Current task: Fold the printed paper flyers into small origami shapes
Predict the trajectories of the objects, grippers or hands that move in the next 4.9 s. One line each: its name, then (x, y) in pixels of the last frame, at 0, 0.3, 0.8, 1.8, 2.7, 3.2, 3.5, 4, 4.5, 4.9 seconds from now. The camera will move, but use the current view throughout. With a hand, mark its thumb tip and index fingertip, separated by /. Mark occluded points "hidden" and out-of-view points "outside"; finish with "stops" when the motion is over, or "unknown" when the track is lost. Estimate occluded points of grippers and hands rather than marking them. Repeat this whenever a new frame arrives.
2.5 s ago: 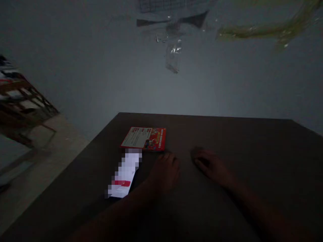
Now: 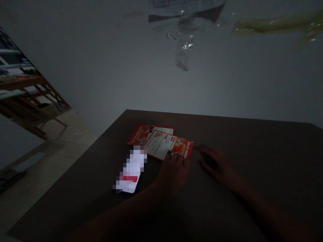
red and blue printed flyer: (168, 147) (176, 149) (185, 154) (205, 165) (203, 162) (200, 157) (204, 159) (209, 174) stops
left hand: (185, 165)/(186, 164) (191, 172)/(192, 169) (195, 178)/(194, 171) (192, 177)/(194, 157) (194, 175)/(202, 165) (190, 167)/(194, 159) (197, 173)/(201, 163) (197, 166)/(190, 152) (203, 171)/(201, 171) (205, 172)/(204, 175)
right hand: (203, 163)/(200, 152) (203, 165)/(196, 152) (211, 175)/(203, 171) (216, 173)/(211, 168) (211, 163)/(211, 151) (222, 159)/(223, 153) (212, 159)/(219, 150) (214, 167)/(224, 146) (209, 173)/(207, 166) (210, 174)/(209, 164)

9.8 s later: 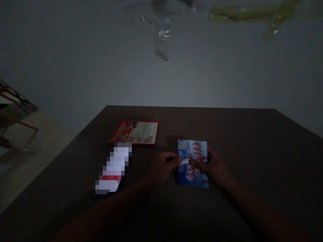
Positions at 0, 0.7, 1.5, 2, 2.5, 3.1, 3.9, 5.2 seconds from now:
right hand: (189, 161)/(194, 154) (190, 161)/(193, 154) (190, 161)/(194, 155) (190, 161)/(194, 154) (194, 160)/(195, 148) (199, 158)/(200, 147) (200, 160)/(199, 155) (201, 158)/(200, 160)

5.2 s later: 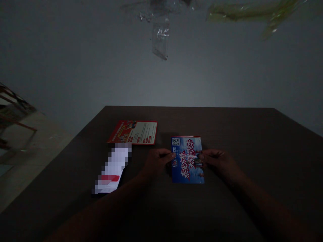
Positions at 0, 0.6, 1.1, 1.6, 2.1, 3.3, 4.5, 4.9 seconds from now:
left hand: (176, 155)/(175, 160) (176, 154)/(174, 160) (175, 153)/(174, 158) (173, 152)/(173, 157) (173, 151)/(172, 156) (171, 158)/(170, 153) (178, 166)/(181, 165) (179, 167)/(182, 166)
right hand: (199, 156)/(199, 159) (200, 157)/(201, 164) (199, 158)/(198, 163) (199, 157)/(198, 163) (199, 158)/(200, 166) (195, 162)/(191, 163) (195, 164)/(193, 160) (196, 168)/(193, 161)

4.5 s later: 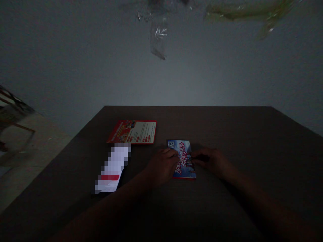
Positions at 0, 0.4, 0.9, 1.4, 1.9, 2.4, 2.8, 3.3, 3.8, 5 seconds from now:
left hand: (177, 164)/(180, 163) (178, 164)/(181, 164) (179, 164)/(181, 163) (179, 163)/(181, 163) (179, 163)/(181, 163) (178, 164)/(180, 163) (178, 164)/(181, 163) (178, 165)/(180, 164) (186, 186)/(187, 165) (184, 169)/(182, 170)
right hand: (194, 161)/(191, 158) (194, 165)/(192, 158) (196, 173)/(192, 158) (199, 180)/(191, 157) (195, 173)/(188, 158) (195, 175)/(186, 153) (195, 176)/(188, 148) (194, 183)/(188, 144) (192, 167)/(190, 141) (195, 166)/(189, 151)

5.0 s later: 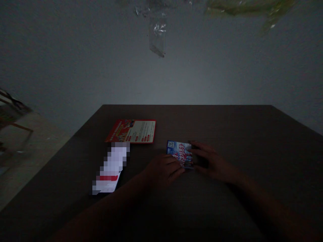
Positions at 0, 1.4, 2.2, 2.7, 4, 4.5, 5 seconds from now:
red and blue printed flyer: (180, 159) (184, 157) (183, 163) (183, 163) (184, 160) (185, 156) (187, 150)
left hand: (184, 170)/(182, 172) (173, 153)/(173, 146) (181, 170)/(188, 158) (184, 178)/(185, 157) (188, 178)/(191, 168) (182, 165)/(186, 162) (182, 168)/(184, 153)
right hand: (195, 167)/(189, 151) (196, 154)/(194, 145) (195, 163)/(190, 161) (196, 174)/(189, 148) (184, 136)/(187, 141) (200, 159)/(191, 151) (201, 158)/(196, 151)

